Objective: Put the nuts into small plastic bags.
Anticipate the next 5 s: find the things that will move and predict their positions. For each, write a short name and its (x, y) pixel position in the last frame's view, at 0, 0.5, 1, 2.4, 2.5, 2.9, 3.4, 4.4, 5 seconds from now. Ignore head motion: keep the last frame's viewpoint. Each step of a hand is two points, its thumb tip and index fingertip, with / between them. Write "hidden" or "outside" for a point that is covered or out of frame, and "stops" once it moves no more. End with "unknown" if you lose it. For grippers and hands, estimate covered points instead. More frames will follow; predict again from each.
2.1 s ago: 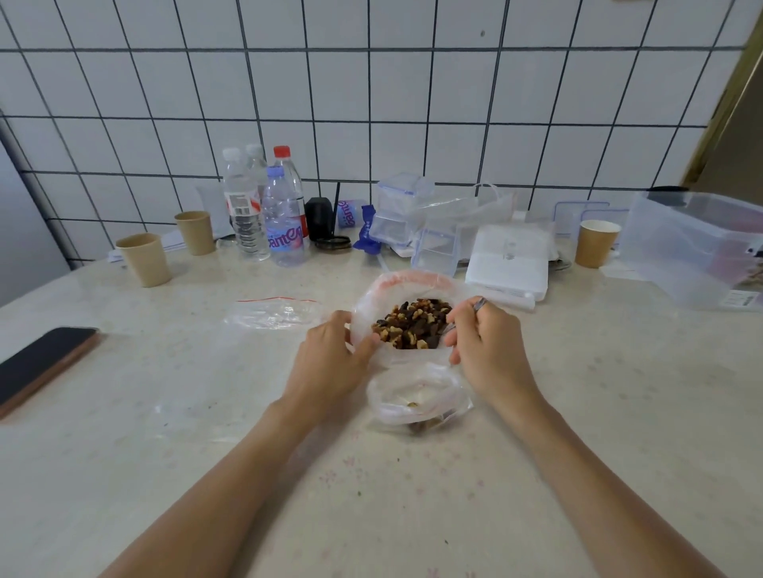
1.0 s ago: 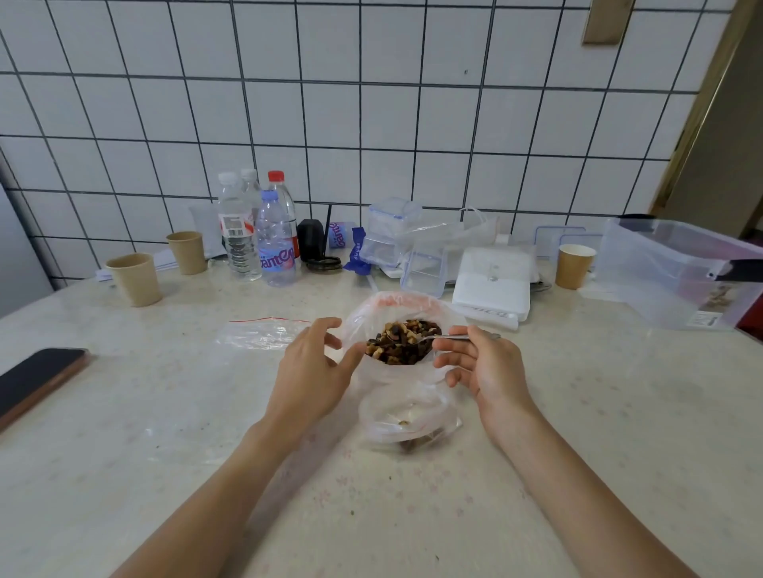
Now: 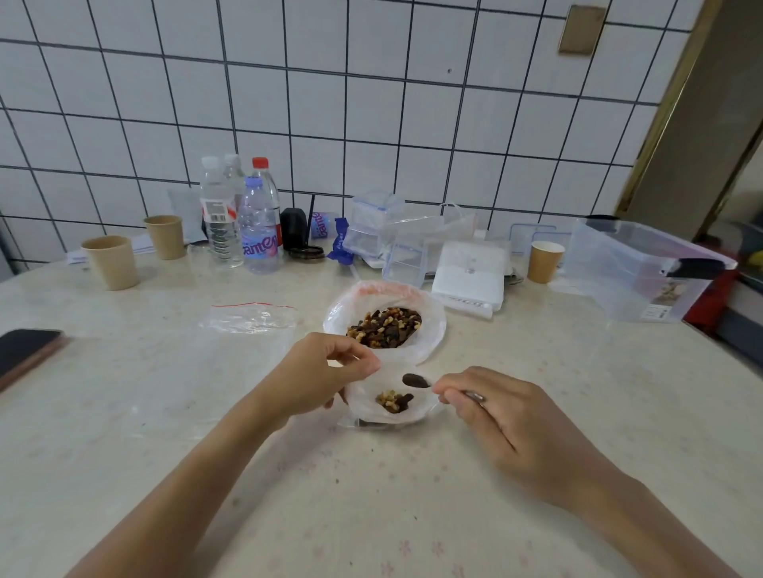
small metal spoon: (436, 386) (444, 319) (416, 327) (407, 330) (406, 329) (420, 326) (444, 317) (437, 326) (411, 332)
left hand: (377, 359)/(379, 363) (345, 329)/(328, 339) (367, 292)/(343, 279) (369, 291)/(375, 285) (372, 293)/(378, 286) (365, 288)/(362, 276) (351, 310)/(348, 306) (346, 318)/(343, 334) (349, 323)/(333, 310)
right hand: (454, 391)/(433, 388) (477, 301)/(456, 316) (435, 304)/(420, 323) (424, 326)/(410, 330) (421, 325)/(407, 329) (438, 319)/(421, 325) (468, 308)/(449, 316) (461, 311)/(444, 323) (429, 307)/(415, 329)

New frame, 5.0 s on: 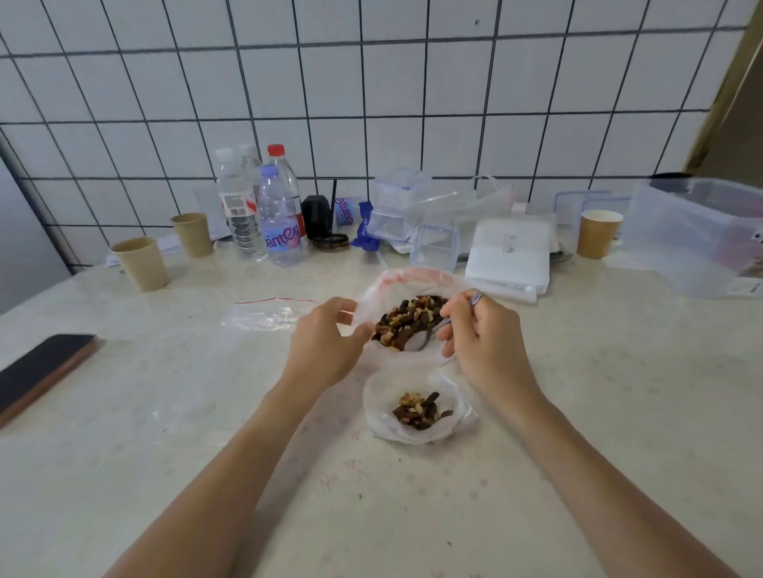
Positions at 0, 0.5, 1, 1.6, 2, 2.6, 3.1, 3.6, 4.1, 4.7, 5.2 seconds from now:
small metal spoon: (439, 325) (441, 330) (445, 320) (486, 317) (482, 386) (484, 346) (442, 311) (442, 318) (429, 325) (440, 322) (484, 322)
left hand: (371, 317)/(354, 303) (377, 311)/(373, 292) (366, 301)/(360, 285) (380, 342)/(370, 336) (383, 374)/(380, 394) (367, 341)/(354, 353) (381, 297)/(356, 306) (369, 303)/(377, 301) (375, 306)/(380, 301) (381, 308)/(366, 290) (376, 330)/(372, 361)
right hand: (459, 296)/(443, 322) (451, 316)/(434, 332) (469, 310)/(450, 318) (522, 302)/(498, 315) (504, 359)/(489, 385) (525, 323)/(500, 339) (470, 282)/(451, 307) (460, 296)/(448, 317) (458, 310)/(434, 324) (477, 314)/(447, 323) (535, 304)/(494, 322)

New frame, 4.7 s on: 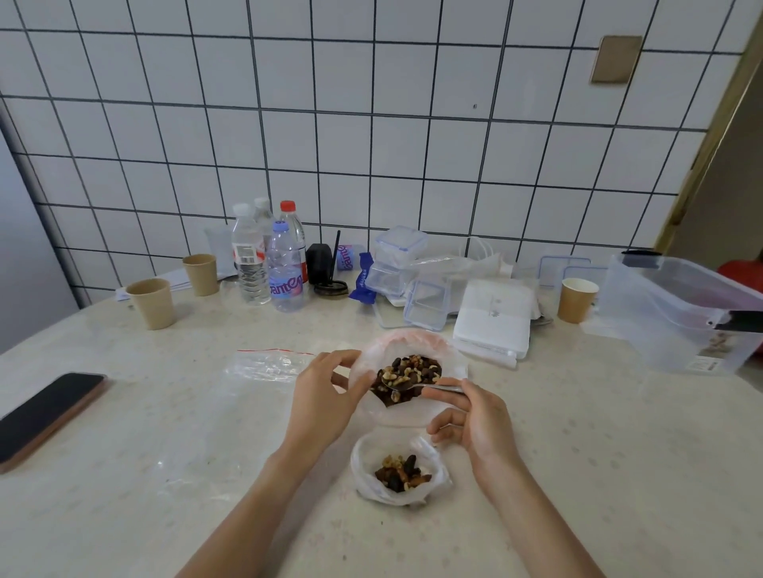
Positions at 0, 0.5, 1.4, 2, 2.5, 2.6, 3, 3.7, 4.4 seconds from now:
small metal spoon: (427, 386) (465, 397) (437, 453) (427, 386) (415, 382) (415, 382) (413, 381) (422, 379) (456, 421)
left hand: (374, 371)/(362, 353) (369, 400)/(363, 425) (373, 424)/(369, 438) (394, 338)/(375, 323) (398, 342)/(398, 340) (397, 341)/(398, 340) (399, 342)/(402, 341) (387, 334)/(389, 331) (379, 407)/(369, 429)
right hand: (460, 381)/(433, 387) (510, 385)/(474, 398) (477, 443)/(444, 447) (451, 361)/(431, 379) (430, 368)/(418, 375) (433, 367)/(420, 373) (437, 369)/(422, 375) (446, 370)/(429, 377) (497, 396)/(470, 414)

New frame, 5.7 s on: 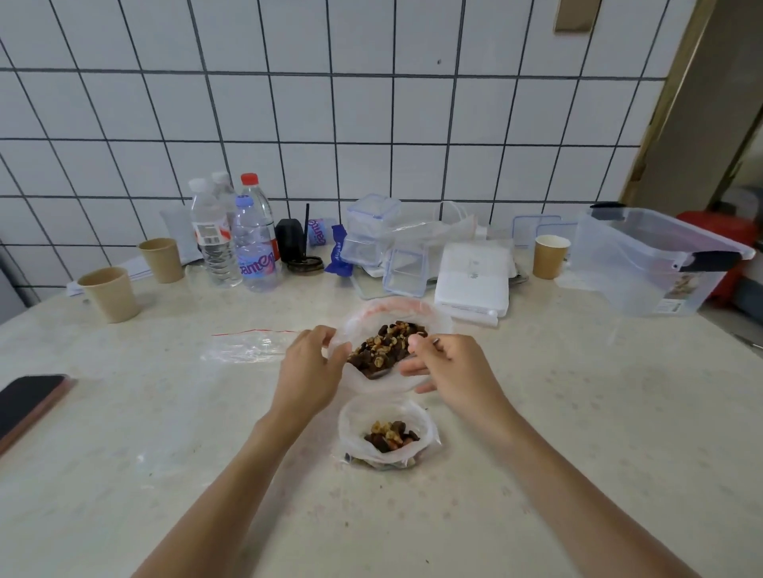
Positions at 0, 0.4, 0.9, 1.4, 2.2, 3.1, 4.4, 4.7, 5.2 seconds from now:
small metal spoon: (403, 360) (395, 357) (406, 355) (424, 335) (413, 428) (404, 358) (418, 349) (444, 350) (448, 422)
left hand: (345, 339)/(340, 337) (347, 338)/(348, 333) (341, 334)/(342, 323) (351, 339)/(330, 317) (365, 391)/(360, 419) (350, 336)/(352, 337) (350, 335)/(337, 319) (352, 338)/(337, 325) (359, 410)/(357, 415)
right hand: (414, 335)/(405, 355) (419, 341)/(404, 353) (437, 343)/(418, 351) (463, 323)/(439, 333) (440, 431)/(415, 428) (414, 334)/(406, 356) (446, 339)/(428, 346) (488, 334)/(464, 345) (470, 409)/(453, 424)

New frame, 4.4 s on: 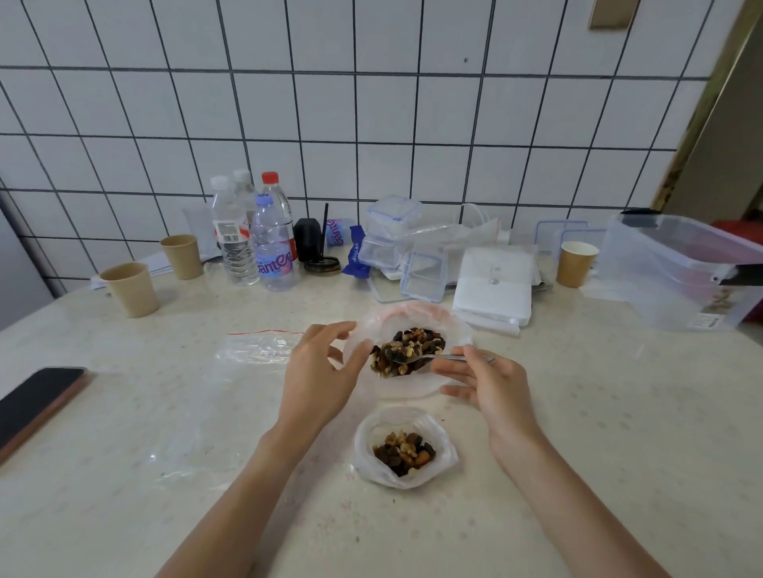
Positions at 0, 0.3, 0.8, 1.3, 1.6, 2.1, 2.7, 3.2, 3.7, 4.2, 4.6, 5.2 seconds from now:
small metal spoon: (439, 356) (467, 359) (471, 439) (481, 422) (470, 376) (430, 362) (423, 365) (421, 366) (418, 363) (441, 353) (478, 377) (438, 430)
left hand: (369, 339)/(356, 322) (371, 342)/(356, 329) (376, 418)/(373, 424) (378, 412)/(375, 421) (359, 360)/(338, 365) (371, 334)/(371, 344) (363, 338)/(370, 339) (369, 341)/(372, 334) (371, 345)/(376, 334) (364, 344)/(351, 318) (398, 390)/(382, 405) (391, 394)/(389, 403)
right hand: (468, 348)/(449, 354) (515, 345)/(489, 356) (496, 427)/(476, 441) (521, 404)/(498, 418) (512, 357)/(485, 372) (445, 338)/(433, 358) (438, 346)/(427, 361) (443, 354)/(431, 357) (436, 355)/(423, 359) (470, 346)/(451, 354) (517, 355)/(491, 372) (465, 429)/(446, 430)

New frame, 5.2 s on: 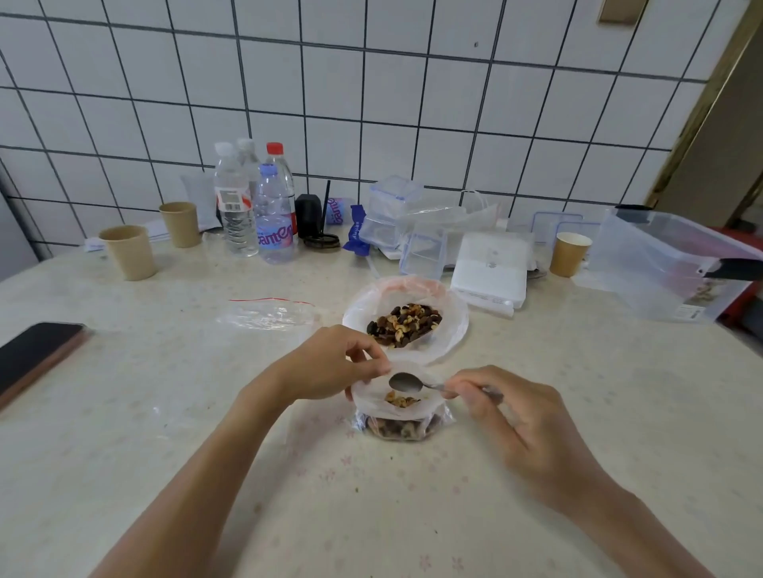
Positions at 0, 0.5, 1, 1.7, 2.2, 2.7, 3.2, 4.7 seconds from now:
small metal spoon: (439, 387) (440, 310) (448, 310) (451, 311) (448, 319) (441, 318) (453, 312) (456, 315)
left hand: (392, 359)/(388, 368) (362, 302)/(345, 292) (369, 304)/(369, 287) (420, 281)/(414, 290) (422, 289)/(424, 286) (421, 287)/(426, 284) (399, 278)/(394, 259) (355, 308)/(353, 313)
right hand: (465, 386)/(447, 388) (471, 292)/(454, 305) (466, 292)/(458, 306) (455, 299)/(457, 310) (467, 313)/(451, 321) (459, 314)/(444, 316) (478, 305)/(459, 311) (490, 296)/(471, 312)

